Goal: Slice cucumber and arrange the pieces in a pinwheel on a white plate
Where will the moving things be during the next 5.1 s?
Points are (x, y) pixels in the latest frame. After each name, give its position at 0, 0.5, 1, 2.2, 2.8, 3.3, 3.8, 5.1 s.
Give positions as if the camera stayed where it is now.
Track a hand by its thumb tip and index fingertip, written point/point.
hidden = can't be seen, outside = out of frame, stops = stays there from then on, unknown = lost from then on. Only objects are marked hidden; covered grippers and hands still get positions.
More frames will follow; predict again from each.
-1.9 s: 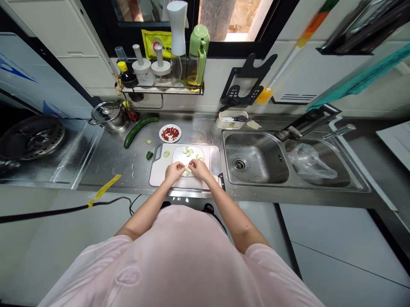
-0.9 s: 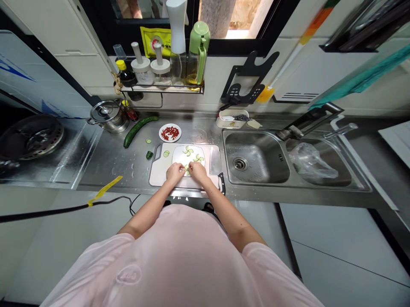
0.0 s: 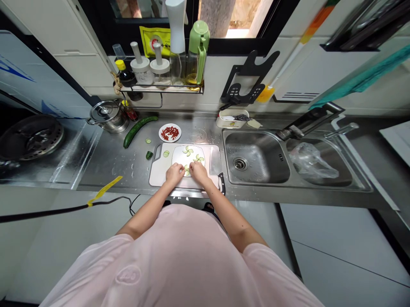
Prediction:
thin cucumber slice: (166, 153) (166, 153) (166, 153) (166, 153) (166, 153) (169, 152) (180, 153) (183, 151)
left hand: (184, 170)/(183, 171) (185, 172)/(188, 172) (185, 173)/(188, 172) (165, 156)/(162, 153) (166, 154)/(164, 154) (170, 151)/(168, 150) (180, 152)/(177, 149) (180, 149)/(185, 159)
right hand: (191, 168)/(190, 168) (190, 168)/(190, 168) (190, 168)/(190, 168) (197, 167)/(195, 169) (198, 167)/(196, 168) (196, 163)/(194, 165) (189, 151)/(186, 151) (188, 151)/(185, 152)

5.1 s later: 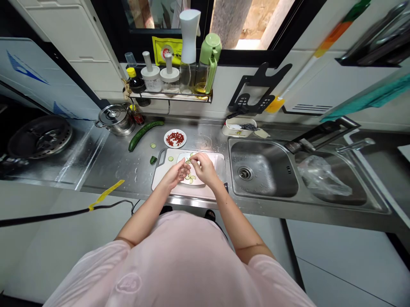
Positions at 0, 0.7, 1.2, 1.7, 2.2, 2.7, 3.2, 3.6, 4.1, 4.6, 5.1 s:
left hand: (185, 158)/(190, 168) (186, 161)/(185, 159) (186, 161)/(184, 157) (186, 161)/(184, 155) (185, 162)/(184, 156) (185, 163)/(184, 159) (183, 161)/(183, 157) (180, 162)/(182, 158) stops
right hand: (193, 160)/(190, 162) (190, 162)/(189, 164) (190, 161)/(189, 163) (189, 161)/(188, 163) (187, 162)/(187, 164) (186, 164)/(186, 166) stops

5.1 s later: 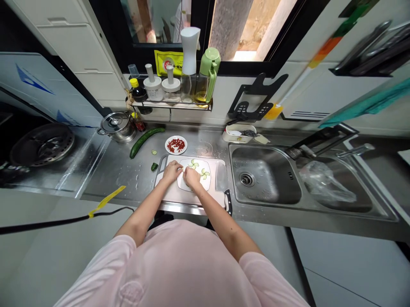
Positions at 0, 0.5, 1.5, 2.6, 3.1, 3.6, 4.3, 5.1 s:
thin cucumber slice: hidden hidden hidden (172, 165) (172, 165) (172, 165) (172, 165) (180, 161)
left hand: (182, 169)/(183, 168) (183, 169)/(183, 168) (183, 170)/(184, 168) (167, 170)/(168, 168) (168, 169)/(168, 167) (173, 167)/(170, 165) (173, 167)/(170, 165) unknown
right hand: (186, 172)/(187, 171) (185, 172)/(187, 171) (186, 172)/(186, 171) (206, 177)/(205, 174) (220, 187)/(218, 184) (219, 187)/(217, 184) stops

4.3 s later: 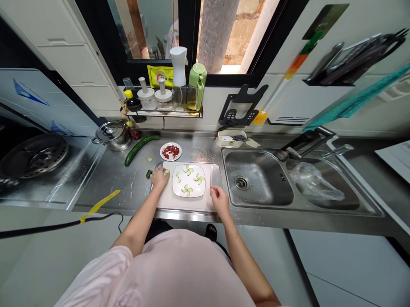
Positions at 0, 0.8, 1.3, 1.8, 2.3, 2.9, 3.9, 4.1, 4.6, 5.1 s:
thin cucumber slice: (167, 171) (174, 167) (180, 162) (184, 164) (187, 165) (183, 169) (181, 165) stops
right hand: (213, 190)/(210, 189) (212, 188)/(210, 187) (198, 170)/(196, 167) (187, 164)/(185, 166) (191, 162)/(190, 165) (186, 165)/(186, 168) stops

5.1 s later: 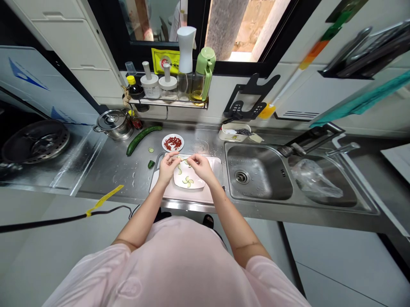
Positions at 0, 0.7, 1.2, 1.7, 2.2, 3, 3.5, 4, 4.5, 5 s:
thin cucumber slice: (183, 158) (180, 167) stops
left hand: (181, 160)/(178, 153) (177, 168)/(177, 166) (176, 169)/(177, 168) (177, 170)/(178, 168) (176, 170)/(177, 168) (176, 171)/(177, 167) (177, 172)/(180, 171) stops
right hand: (188, 159)/(188, 163) (184, 166)/(184, 168) (183, 167)/(184, 169) (183, 167)/(184, 168) (182, 168)/(183, 168) (184, 167)/(184, 168) (185, 169)/(185, 170) (185, 169)/(185, 169) (185, 169)/(184, 169) (190, 170)/(189, 168)

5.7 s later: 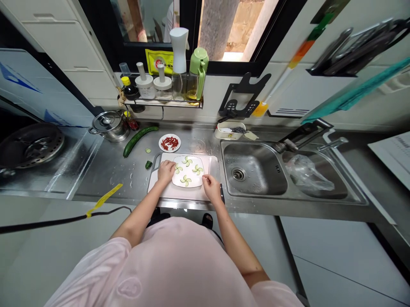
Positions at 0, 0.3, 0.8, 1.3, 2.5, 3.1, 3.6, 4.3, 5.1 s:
small red chili piece: hidden hidden hidden hidden (181, 143) (189, 148) (189, 148) (189, 158) (187, 160)
left hand: (173, 167)/(176, 164) (167, 157)/(169, 155) (168, 146)/(169, 144) (171, 145)/(172, 144) (183, 144)/(181, 141) (188, 148)/(187, 142) (188, 149)/(188, 143) (182, 158)/(182, 155) (187, 159)/(185, 157)
right hand: (205, 178)/(202, 178) (205, 179)/(203, 180) (207, 178)/(205, 179) (207, 178)/(205, 179) (199, 151)/(196, 150) (191, 148)/(190, 147) (191, 149)/(189, 149) (190, 159)/(190, 160) (190, 161)/(189, 161)

